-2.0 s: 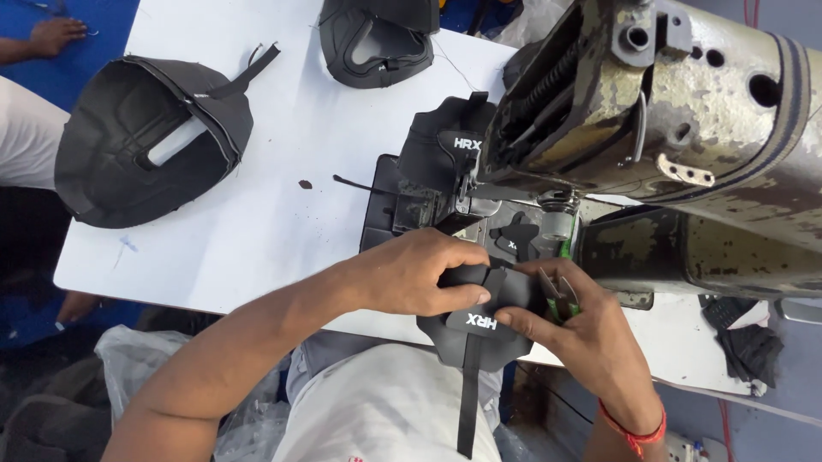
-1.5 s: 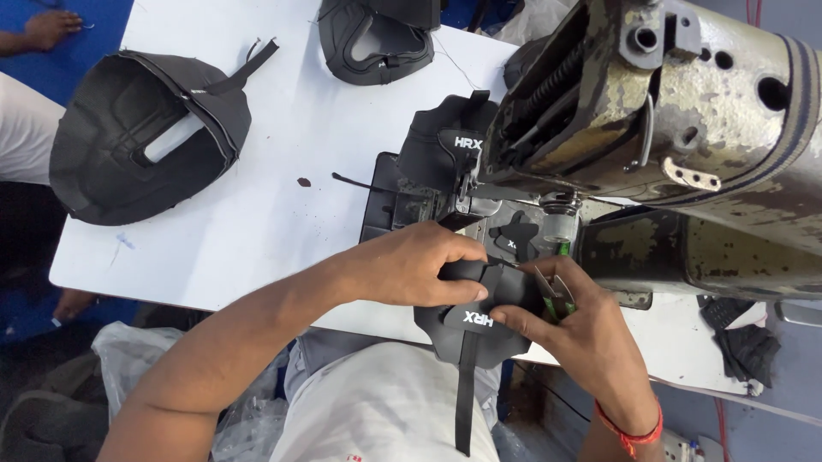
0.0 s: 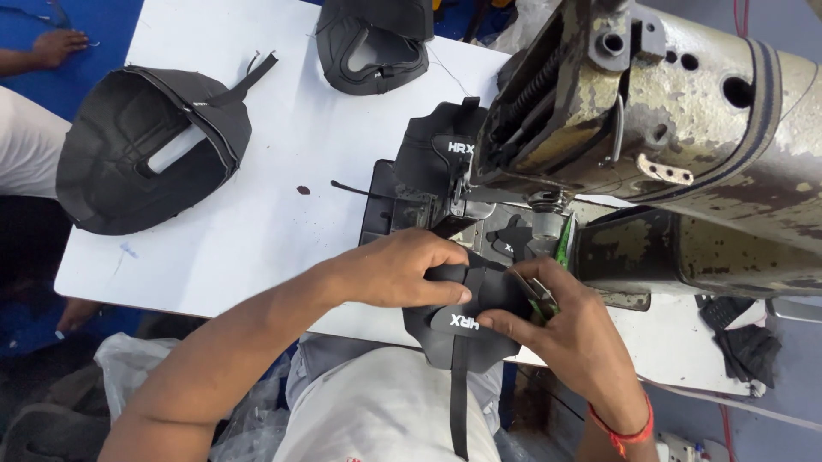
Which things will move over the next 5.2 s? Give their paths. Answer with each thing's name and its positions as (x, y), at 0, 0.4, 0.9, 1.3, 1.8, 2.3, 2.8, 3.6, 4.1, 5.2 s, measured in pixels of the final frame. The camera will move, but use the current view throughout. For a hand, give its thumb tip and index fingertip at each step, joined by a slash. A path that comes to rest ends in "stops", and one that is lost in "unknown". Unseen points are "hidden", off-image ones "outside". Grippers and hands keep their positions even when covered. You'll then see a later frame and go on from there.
black HRX shoe upper with strap: (465, 316) (445, 313) (444, 302) (441, 271) (439, 221) (445, 213) (444, 191) (439, 186) (438, 190) (460, 178)
green-handled thread snips: (537, 298) (533, 301) (534, 295) (532, 273) (524, 237) (531, 233) hidden hidden hidden (514, 216)
left hand: (462, 301)/(440, 293) (452, 302)/(432, 293) (455, 298)/(432, 292) (452, 267)/(432, 273) (452, 238)/(444, 248) (450, 226)/(447, 236) (443, 208)/(454, 203) (422, 139)/(415, 119) (451, 215)/(441, 166) (448, 194)/(459, 151)
right hand: (481, 321)/(514, 278) (476, 327)/(513, 277) (478, 323)/(514, 277) (480, 299)/(512, 257) (475, 268)/(508, 224) (478, 260)/(505, 231) (480, 228)/(491, 206) (487, 229)/(473, 206) (492, 221)/(493, 207) (488, 215)/(500, 202)

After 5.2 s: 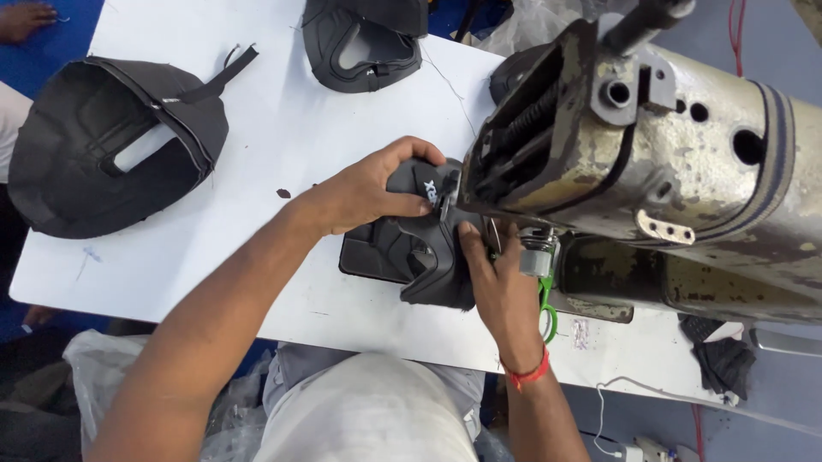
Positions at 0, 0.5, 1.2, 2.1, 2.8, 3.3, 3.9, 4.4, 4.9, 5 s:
black HRX shoe upper with strap: (434, 234) (443, 221) (430, 217) (440, 249) (431, 253) stops
black HRX shoe upper: (426, 171) (426, 171) (426, 171) (426, 171) (326, 246) (358, 194) (353, 177) (339, 133) outside outside
black HRX shoe upper: (363, 41) (363, 41) (363, 41) (363, 41) (363, 41) (363, 41) (363, 41) (363, 41) outside hidden
green-handled thread snips: (495, 237) (495, 241) (495, 246) hidden (532, 299) (521, 324) (412, 228) (446, 257) (536, 330) (538, 323)
left hand: (429, 215)/(442, 169) (428, 210)/(407, 174) (427, 154)/(414, 146) (436, 259)/(426, 252) (384, 140)/(381, 165) (355, 174)/(339, 165) (345, 196)/(333, 192) (348, 181)/(334, 168) outside outside
right hand: (469, 235)/(481, 221) (499, 211)/(498, 201) (480, 242)/(473, 229) (503, 229)/(492, 211) (553, 290)/(521, 287) (481, 319)/(515, 298) (388, 226)/(421, 217) (411, 250)/(442, 238) (522, 321)/(529, 319) (518, 319)/(518, 312)

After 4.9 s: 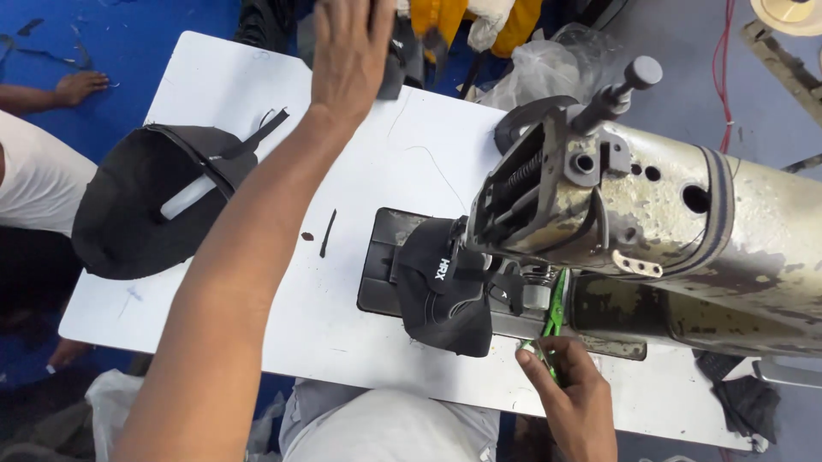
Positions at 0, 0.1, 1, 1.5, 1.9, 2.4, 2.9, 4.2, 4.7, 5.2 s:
black HRX shoe upper: (372, 51) (390, 51) hidden hidden hidden hidden hidden hidden hidden hidden
green-handled thread snips: (542, 359) (544, 352) (502, 288) (507, 286) (507, 278) (504, 278) (507, 274) (516, 282) stops
left hand: (377, 44)/(392, 4) (380, 53)/outside (435, 252)/(431, 247) (441, 279)/(433, 252) (438, 271)/(431, 249) (441, 276)/(432, 250) (441, 275)/(432, 249) (441, 276)/(432, 248) (440, 276)/(431, 247) (416, 272)/(419, 237)
right hand: (528, 349)/(535, 348) (524, 348)/(524, 341) (480, 275)/(476, 283) (470, 271)/(485, 279) (474, 271)/(482, 280) (469, 272)/(477, 287) (470, 271)/(476, 290) (482, 279)/(482, 277) (511, 266)/(503, 273) (470, 277)/(480, 261)

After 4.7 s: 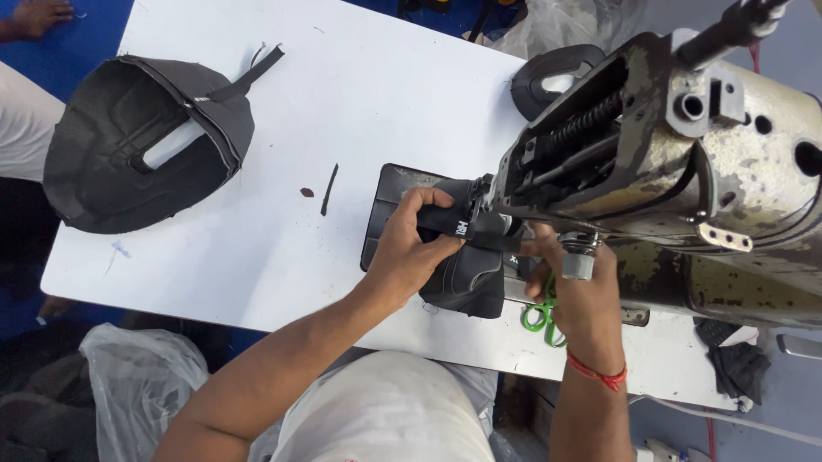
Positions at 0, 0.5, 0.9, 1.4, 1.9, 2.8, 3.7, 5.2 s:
black HRX shoe upper with strap: (462, 253) (458, 245) (454, 247) (458, 234) (456, 217) (456, 205) (462, 182) (449, 223)
green-handled thread snips: (541, 244) (538, 244) (528, 250) (535, 227) (534, 251) (476, 293) (490, 259) hidden
left hand: (461, 238)/(451, 207) (438, 233)/(438, 197) (455, 237)/(454, 230) (457, 215)/(457, 206) (457, 223)/(462, 202) (459, 221)/(462, 174) (466, 199)/(457, 141) (456, 220)/(446, 177)
right hand: (539, 228)/(529, 235) (493, 240)/(503, 223) (487, 245)/(501, 228) (497, 222)/(492, 222) (496, 246)/(505, 230) (463, 273)/(476, 238) (481, 245)/(489, 210) (485, 263)/(481, 229)

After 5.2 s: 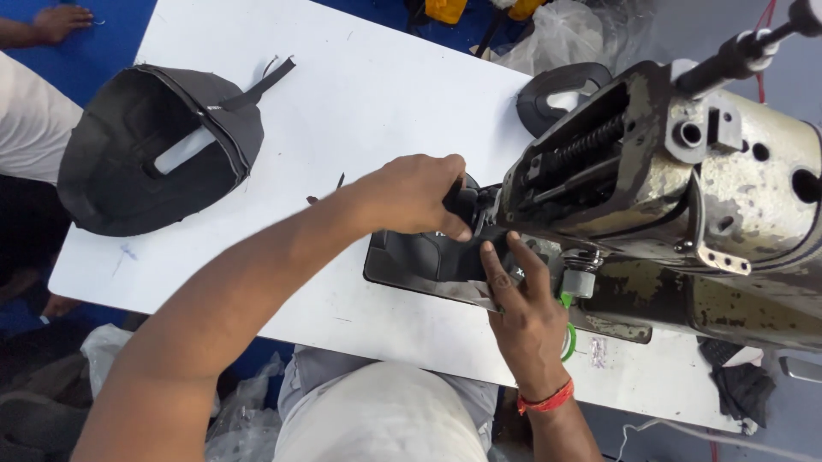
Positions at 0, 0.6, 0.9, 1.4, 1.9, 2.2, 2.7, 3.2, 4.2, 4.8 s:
black HRX shoe upper with strap: (452, 237) (448, 229) (454, 228) (463, 216) (464, 209) (470, 197) (464, 191) (458, 193) (450, 197) (449, 195)
green-handled thread snips: hidden hidden hidden hidden hidden hidden (508, 329) (485, 345) hidden (421, 311)
left hand: (459, 235)/(451, 192) (450, 242)/(451, 203) (452, 249)/(456, 201) (460, 240)/(455, 189) (474, 202)/(488, 179) (486, 188)/(511, 167) (438, 187)/(457, 159) (430, 210)/(436, 187) (400, 202)/(398, 202) (401, 194)/(397, 201)
right hand: (487, 279)/(484, 245) (506, 272)/(485, 234) (508, 267)/(488, 237) (516, 243)/(499, 219) (518, 260)/(509, 229) (519, 254)/(514, 226) (495, 312)/(496, 294) (475, 338)/(477, 323) (427, 295)/(429, 253) (409, 305)/(414, 262)

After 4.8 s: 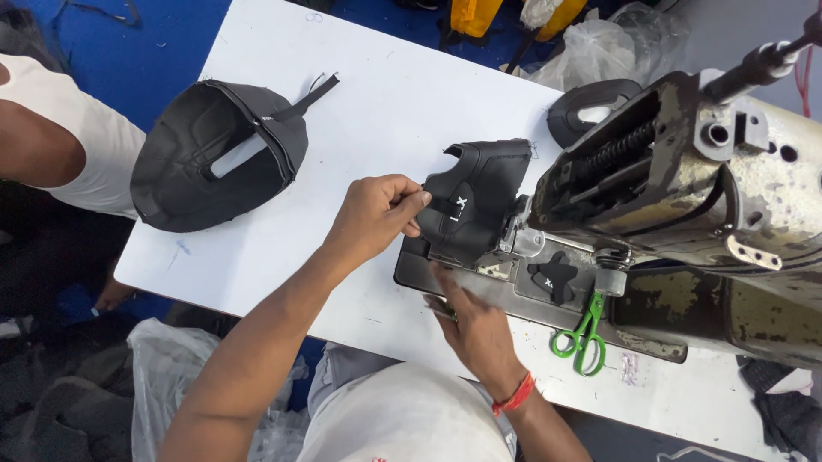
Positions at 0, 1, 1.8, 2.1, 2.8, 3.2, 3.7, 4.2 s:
black HRX shoe upper with strap: (473, 200) (471, 203) (468, 204) (470, 203) (489, 166) (493, 182) stops
green-handled thread snips: (443, 311) (435, 279) (409, 318) (475, 300) (525, 335) (550, 333) (587, 331) (628, 329)
black shoe upper with strap: (220, 154) (220, 154) (220, 154) (220, 154) (220, 154) (220, 154) (216, 159) (285, 220)
small black HRX patch: (555, 277) (555, 277) (555, 277) (555, 277) (555, 277) (554, 276) (557, 273) (612, 302)
left hand: (427, 196)/(423, 204) (421, 211)/(416, 211) (416, 211)/(417, 214) (417, 206)/(417, 209) (445, 176)/(457, 156) (365, 155)/(348, 123) (277, 139)/(269, 150) (264, 224)/(239, 228)
right hand: (432, 305)/(437, 263) (427, 272)/(429, 226) (394, 313)/(407, 245) (451, 302)/(466, 260) (509, 327)/(508, 316) (544, 268)/(560, 270) (554, 277)/(555, 259) (597, 310)/(612, 295)

